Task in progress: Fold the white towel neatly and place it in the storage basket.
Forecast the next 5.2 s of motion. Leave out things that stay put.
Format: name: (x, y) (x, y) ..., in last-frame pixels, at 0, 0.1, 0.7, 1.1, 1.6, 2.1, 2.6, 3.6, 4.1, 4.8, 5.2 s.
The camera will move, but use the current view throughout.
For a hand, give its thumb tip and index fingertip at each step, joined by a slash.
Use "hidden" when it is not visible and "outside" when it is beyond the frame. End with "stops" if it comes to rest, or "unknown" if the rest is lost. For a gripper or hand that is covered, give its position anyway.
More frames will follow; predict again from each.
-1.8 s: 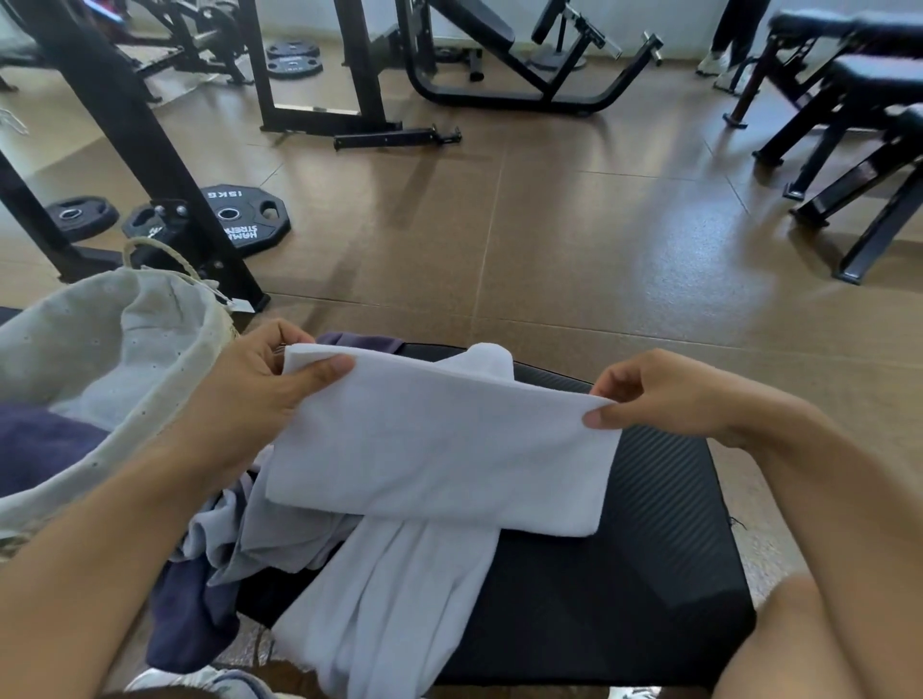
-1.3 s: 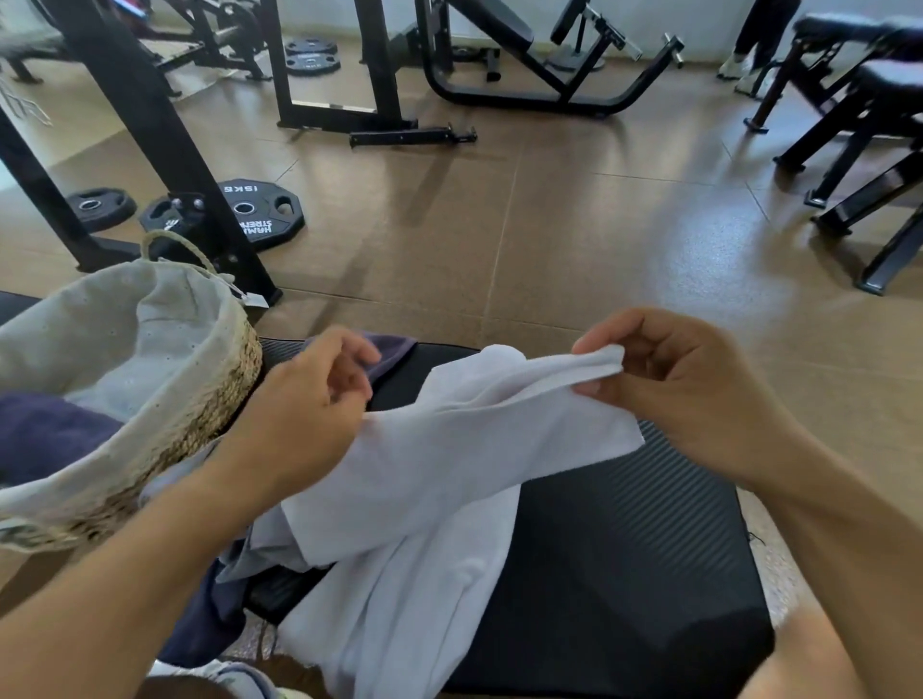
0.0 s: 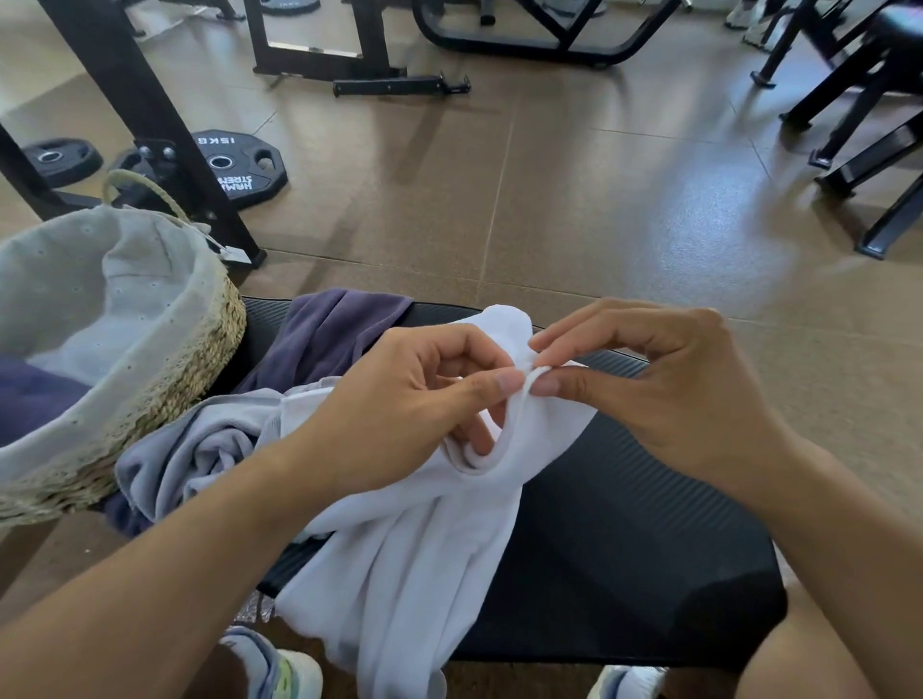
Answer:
white towel: (469, 473) (469, 475) (477, 476) (489, 473) (473, 428) (497, 420) (549, 392) (536, 400) (530, 426) (546, 434) (520, 435)
left hand: (519, 376)/(512, 387) (524, 379)/(512, 391) (503, 379)/(508, 394) (530, 386)/(519, 398) (460, 394)/(408, 385) (458, 410)/(385, 388) (421, 336)/(396, 341) (401, 335)/(400, 328) (511, 378)/(507, 349) (516, 385)/(473, 289) (501, 375)/(511, 360)
right hand: (534, 382)/(538, 363) (533, 387)/(533, 362) (530, 392)/(542, 382) (536, 395)/(519, 371) (587, 341)/(602, 337) (665, 352)/(657, 346) (715, 314)/(707, 332) (646, 278)/(660, 303) (522, 329)/(557, 345) (525, 393)/(561, 337) (552, 417)/(533, 396)

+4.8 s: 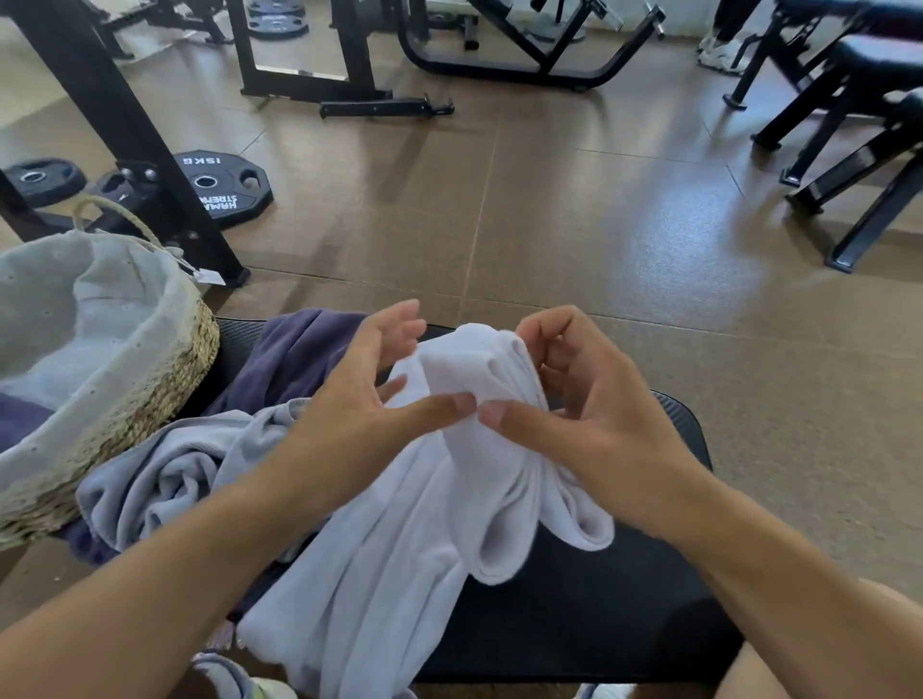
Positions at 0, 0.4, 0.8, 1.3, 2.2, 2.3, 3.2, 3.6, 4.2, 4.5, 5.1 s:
white towel: (498, 454) (480, 454) (489, 440) (496, 499) (451, 421) (458, 416) (456, 447) (467, 463) (456, 413) (436, 412) (414, 433)
left hand: (470, 406)/(433, 312) (458, 396)/(471, 381) (453, 415)/(454, 400) (459, 466)/(463, 445) (416, 421)/(405, 368) (399, 426)/(401, 381) (420, 420)/(390, 434) (443, 509)/(441, 436) (505, 473)/(465, 349) (481, 451)/(457, 376) (375, 350)/(385, 371)
right hand: (474, 414)/(509, 360) (509, 436)/(495, 415) (536, 411)/(522, 398) (536, 483)/(505, 421) (500, 421)/(480, 374) (501, 411)/(485, 364) (522, 449)/(488, 464) (512, 510)/(496, 437) (474, 454)/(496, 308) (446, 464)/(476, 308) (425, 412)/(409, 350)

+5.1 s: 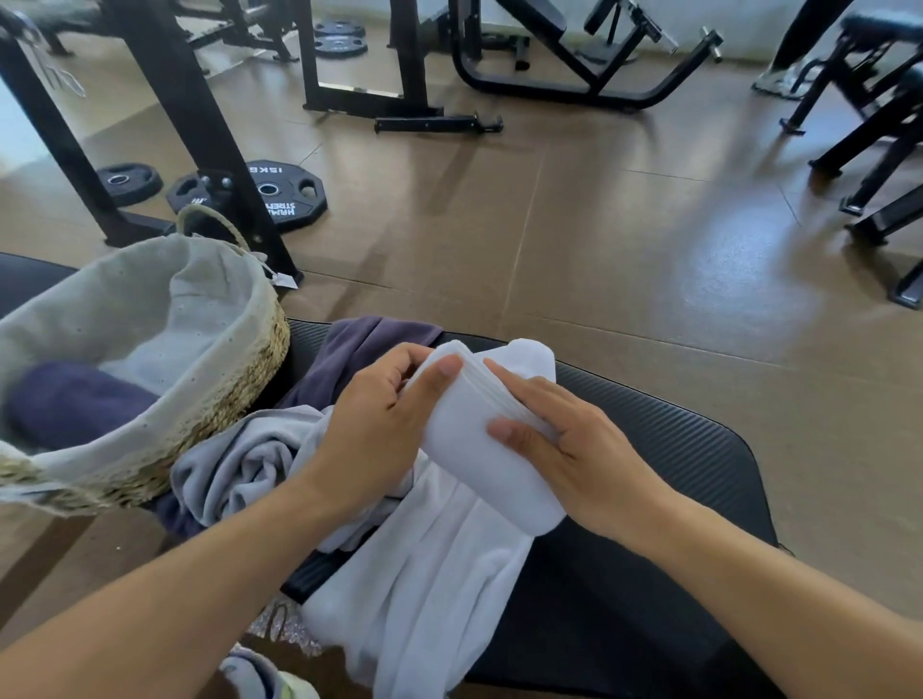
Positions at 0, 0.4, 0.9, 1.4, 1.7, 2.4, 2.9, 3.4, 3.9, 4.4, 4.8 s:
white towel: (483, 440) (482, 437) (355, 353) (102, 316) (148, 357) (136, 353) stops
white towel: (440, 540) (440, 540) (440, 540) (440, 540) (440, 540) (440, 540) (440, 540) (444, 535) (513, 563) (507, 559) (499, 541)
crumpled gray towel: (267, 461) (267, 461) (267, 461) (267, 461) (267, 461) (267, 461) (247, 506) (261, 448) (289, 444) stops
left hand: (449, 359)/(455, 379) (453, 352)/(453, 377) (317, 274)/(336, 297) outside outside (18, 397)/outside (328, 455)/(356, 421) (371, 452)/(392, 422) (486, 514)/(454, 486) (463, 493)/(436, 506) (475, 555)/(460, 549)
right hand: (494, 421)/(478, 361) (497, 407)/(472, 381) (373, 326)/(347, 308) (100, 272)/(124, 291) (151, 322)/(187, 336) (112, 281)/(113, 282) (421, 425)/(400, 408) (496, 462)/(495, 445) (597, 468)/(621, 461) (562, 411)/(560, 419) (584, 321)/(589, 336)

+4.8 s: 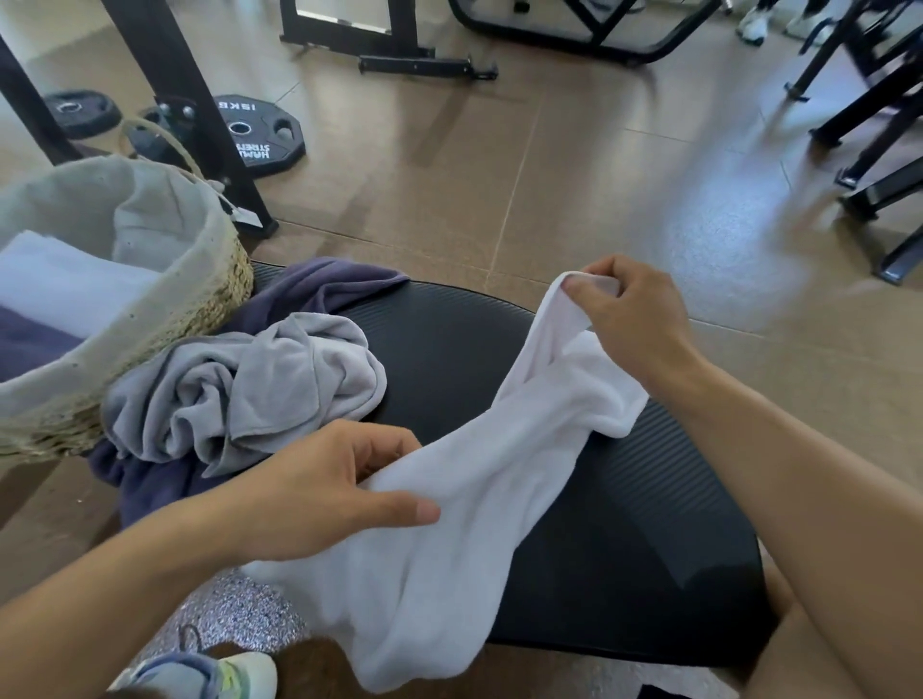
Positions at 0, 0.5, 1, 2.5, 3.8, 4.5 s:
white towel: (469, 497) (432, 498) (472, 408) (450, 409) (448, 409) (457, 405)
left hand: (442, 511)/(426, 505) (411, 419)/(427, 419) (372, 361)/(331, 386) (292, 312)/(290, 349) (425, 432)/(435, 421) (451, 460)/(471, 428)
right hand: (572, 271)/(576, 288) (477, 422)/(494, 418) (571, 290)/(592, 316) (679, 229)/(687, 258) (448, 436)/(448, 422) (440, 452)/(448, 435)

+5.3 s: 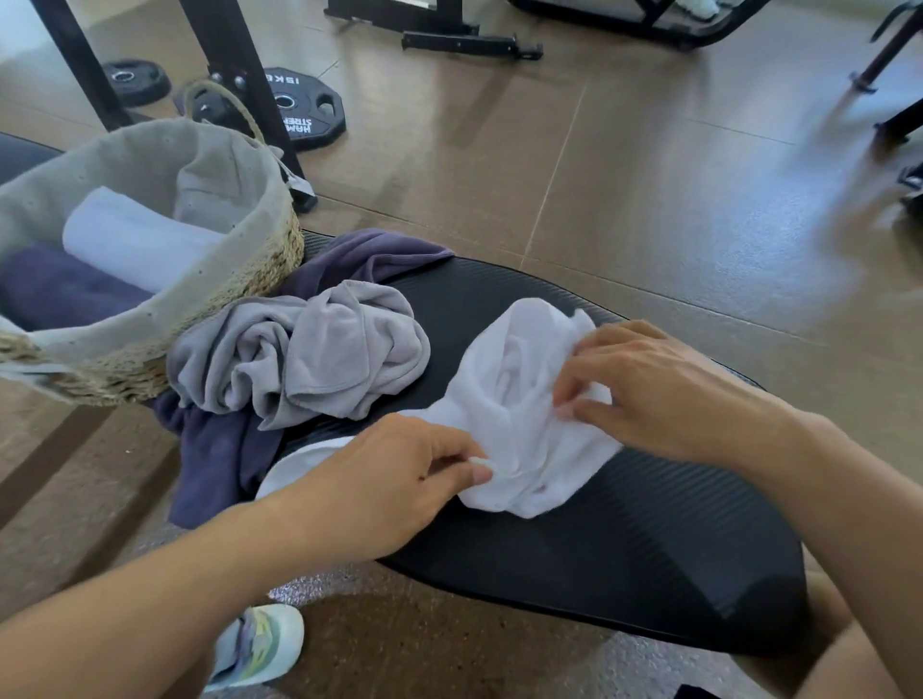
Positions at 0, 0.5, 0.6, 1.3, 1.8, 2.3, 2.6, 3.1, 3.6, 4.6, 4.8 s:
white towel: (512, 411) (533, 468) (535, 466) (495, 435) (495, 568) (468, 471) (423, 471) (481, 456) (427, 548) (363, 426) (369, 423)
left hand: (489, 463)/(463, 489) (463, 400)/(461, 433) (452, 383)/(447, 418) (320, 269)/(359, 274) (280, 225)/(307, 255) (261, 236)/(327, 273) (216, 230)/(287, 267) (270, 250)/(294, 288) (355, 278)/(382, 320) (278, 242)/(281, 287) (279, 241)/(288, 271)
right hand: (556, 405)/(556, 400) (632, 413)/(607, 411) (635, 429)/(617, 422) (763, 465)/(765, 446) outside (745, 383)/(769, 377) (749, 453)/(780, 442) (814, 253)/(809, 268) (587, 438)/(596, 411) (516, 564)/(484, 473) (547, 428)/(540, 424)

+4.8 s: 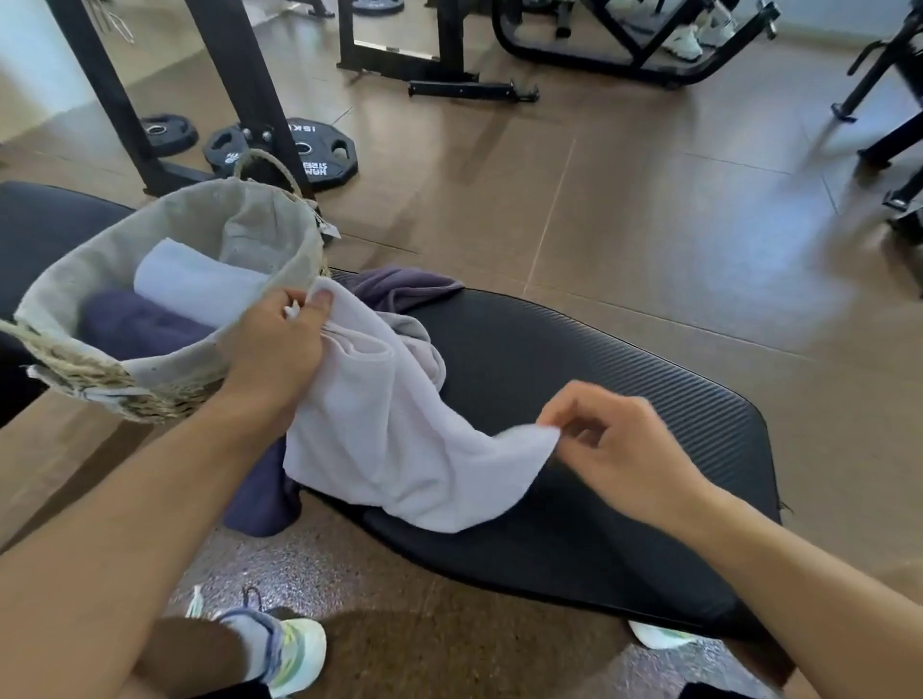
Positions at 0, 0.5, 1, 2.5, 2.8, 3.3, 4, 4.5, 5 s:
white towel: (397, 432) (459, 437) (455, 447) (511, 430) (512, 431) (512, 426) (511, 428) (497, 465) (463, 502)
left hand: (321, 282)/(326, 306) (461, 357)/(447, 378) (438, 383)/(390, 372) (492, 427)/(496, 420) (518, 436)/(499, 429) (501, 436)/(503, 445) (506, 431)/(511, 454) (474, 435)/(458, 421) (543, 414)/(355, 412)
right hand: (548, 435)/(542, 430) (521, 408)/(518, 346) (544, 348)/(542, 360) (508, 432)/(519, 435) (512, 440)/(515, 432) (501, 452)/(506, 439) (495, 456)/(505, 443) (558, 404)/(575, 393) (625, 336)/(598, 293)

